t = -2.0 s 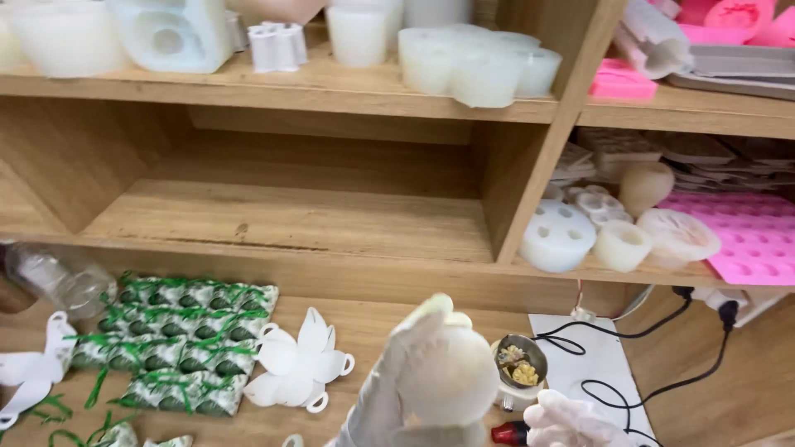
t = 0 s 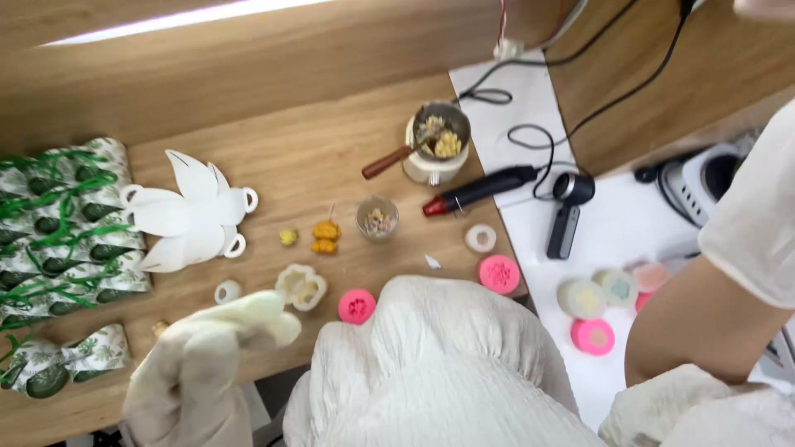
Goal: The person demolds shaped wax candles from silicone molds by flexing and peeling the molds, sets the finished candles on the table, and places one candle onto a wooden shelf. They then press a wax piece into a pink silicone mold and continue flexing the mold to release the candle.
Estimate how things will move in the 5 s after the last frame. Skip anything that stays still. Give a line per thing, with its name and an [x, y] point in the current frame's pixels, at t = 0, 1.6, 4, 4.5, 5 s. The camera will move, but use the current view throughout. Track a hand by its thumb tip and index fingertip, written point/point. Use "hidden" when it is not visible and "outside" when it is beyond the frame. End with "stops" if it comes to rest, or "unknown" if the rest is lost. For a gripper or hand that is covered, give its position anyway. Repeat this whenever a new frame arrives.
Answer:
pink flower silicone mold: [499, 273] [486, 254] hidden hidden hidden
left hand: [242, 348]/[265, 340] [449, 232]/[474, 240] unknown
right hand: [646, 71]/[639, 37] [516, 244]/[485, 231] unknown

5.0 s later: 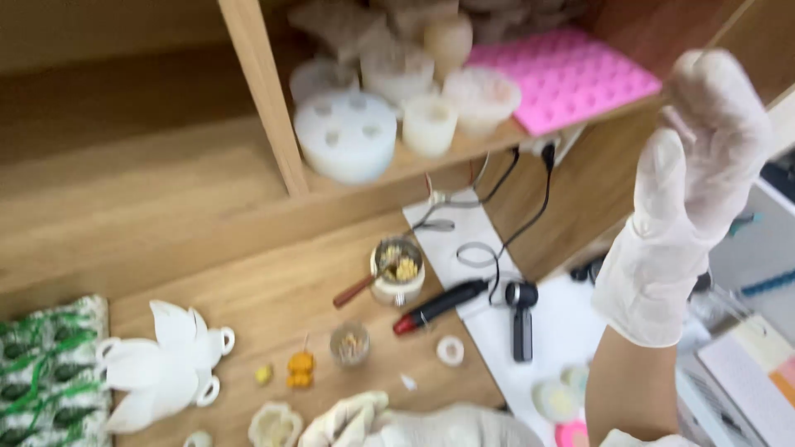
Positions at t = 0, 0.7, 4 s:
small white ring-shaped mold: [450, 350] [435, 310] hidden
right hand: [634, 137]/[688, 76] [426, 327]/[437, 294] outside

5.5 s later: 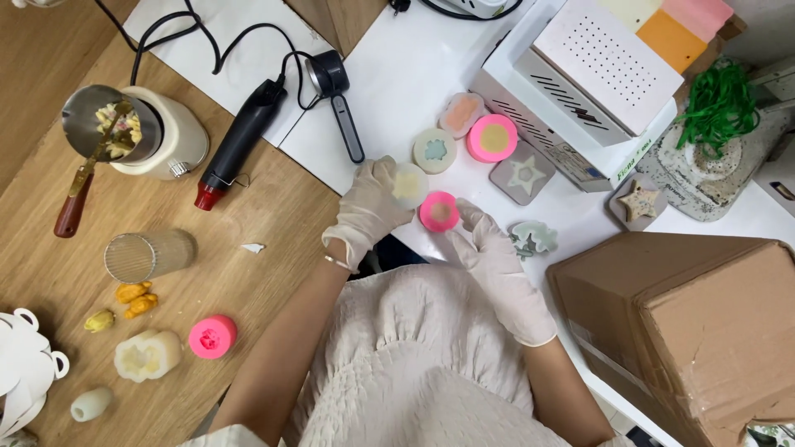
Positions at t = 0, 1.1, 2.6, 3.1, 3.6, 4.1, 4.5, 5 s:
translucent round mold with cream wax candle: hidden [205, 295] [216, 326] [201, 349] [223, 357] [222, 319] [207, 295] [215, 302]
left hand: [413, 211]/[389, 164] [228, 287]/[251, 232] [249, 258]/[281, 262] [231, 283]/[272, 274] [270, 314]/[302, 275] [269, 274]/[297, 267] [226, 251]/[250, 254] [229, 255]/[260, 252]
right hand: [450, 235]/[458, 207] [338, 242]/[334, 253] [289, 270]/[294, 257] [300, 272]/[304, 262] [299, 285]/[302, 272] [330, 255]/[321, 245] [311, 256]/[314, 241] [325, 263]/[319, 245]

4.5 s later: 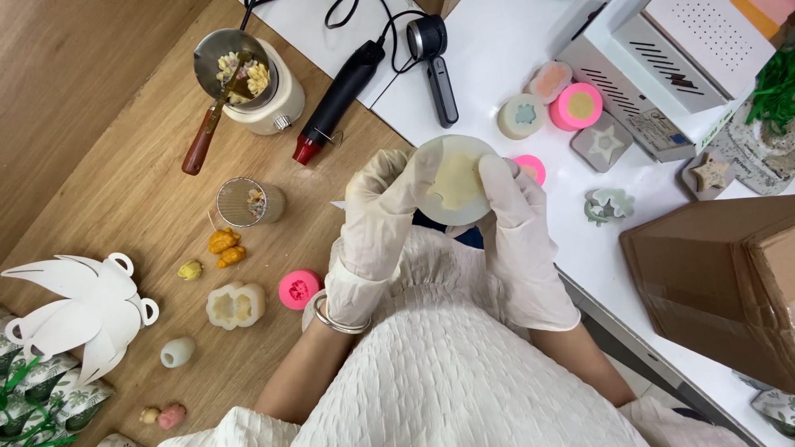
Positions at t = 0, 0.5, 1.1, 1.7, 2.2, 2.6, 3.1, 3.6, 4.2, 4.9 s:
translucent round mold with cream wax candle: [452, 180] [460, 187] [467, 176] [473, 172] [476, 174] [449, 177] [456, 182] [451, 174] [452, 218] [457, 234]
left hand: [421, 159]/[420, 172] [415, 167]/[426, 173] [429, 165]/[432, 165] [423, 166]/[429, 172] [427, 164]/[439, 167] [449, 172]/[433, 165] [440, 177]/[436, 173] [459, 178]/[429, 158] [447, 188]/[452, 180] [449, 191]/[459, 203]
right hand: [495, 169]/[468, 167] [514, 174]/[482, 167] [504, 173]/[485, 161] [516, 190]/[506, 140] [514, 175]/[509, 142] [488, 184]/[480, 164] [508, 182]/[492, 178] [487, 186]/[475, 167] [485, 205]/[479, 194] [504, 220]/[487, 218]

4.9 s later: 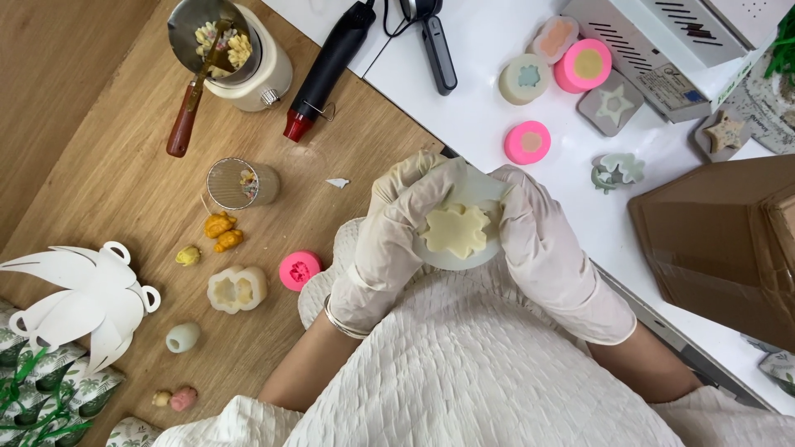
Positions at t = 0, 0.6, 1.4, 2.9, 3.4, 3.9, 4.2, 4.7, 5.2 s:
translucent round mold with cream wax candle: [457, 220] [460, 226] [462, 222] [466, 251] [453, 231] [456, 234] [458, 238] [459, 237] [469, 235]
left hand: [446, 174]/[458, 186] [439, 176]/[452, 186] [446, 169]/[468, 188] [483, 207]/[476, 224] [444, 175]/[459, 184] [448, 177]/[458, 184] [452, 195]/[466, 184] [449, 204]/[461, 188] [456, 181]/[469, 199]
right hand: [507, 203]/[489, 199] [513, 191]/[474, 199] [509, 200]/[484, 205] [501, 266]/[483, 212] [501, 236]/[490, 220] [500, 237]/[489, 228] [513, 244]/[498, 235] [501, 252]/[515, 238] [513, 234]/[507, 189]

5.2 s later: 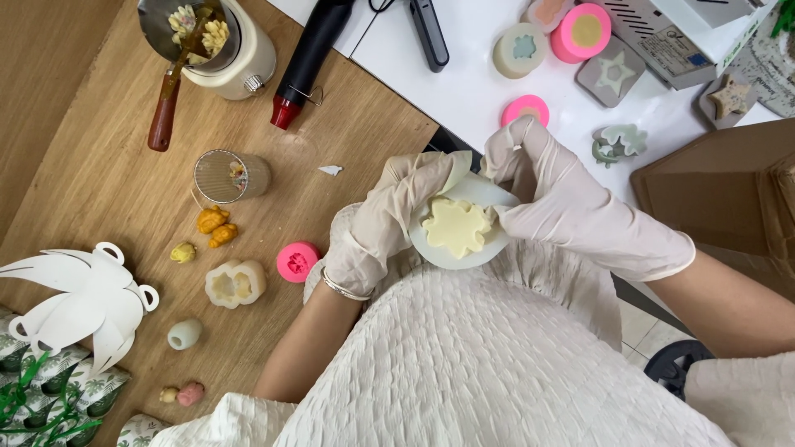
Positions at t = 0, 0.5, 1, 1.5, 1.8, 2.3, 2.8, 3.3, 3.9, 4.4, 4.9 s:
translucent round mold with cream wax candle: [460, 221] [462, 230] [472, 234] [474, 239] [474, 245] [477, 238] [501, 225] [507, 219] [517, 226] [521, 242] [526, 248]
left hand: [444, 166]/[459, 184] [464, 178]/[476, 190] [455, 187]/[475, 195] [468, 203]/[478, 214] [473, 227]/[479, 216] [482, 218]/[484, 207] [495, 244]/[481, 191] [480, 216]/[450, 175] [466, 219]/[440, 181] [474, 237]/[455, 185] [473, 224]/[467, 189]
right hand: [504, 218]/[496, 172] [497, 240]/[480, 179] [511, 230]/[492, 180] [512, 235]/[485, 187] [510, 240]/[482, 193] [505, 238]/[487, 189] [530, 229]/[510, 179] [542, 223]/[524, 169] [549, 228]/[536, 159] [552, 230]/[548, 171] [559, 238]/[543, 184]

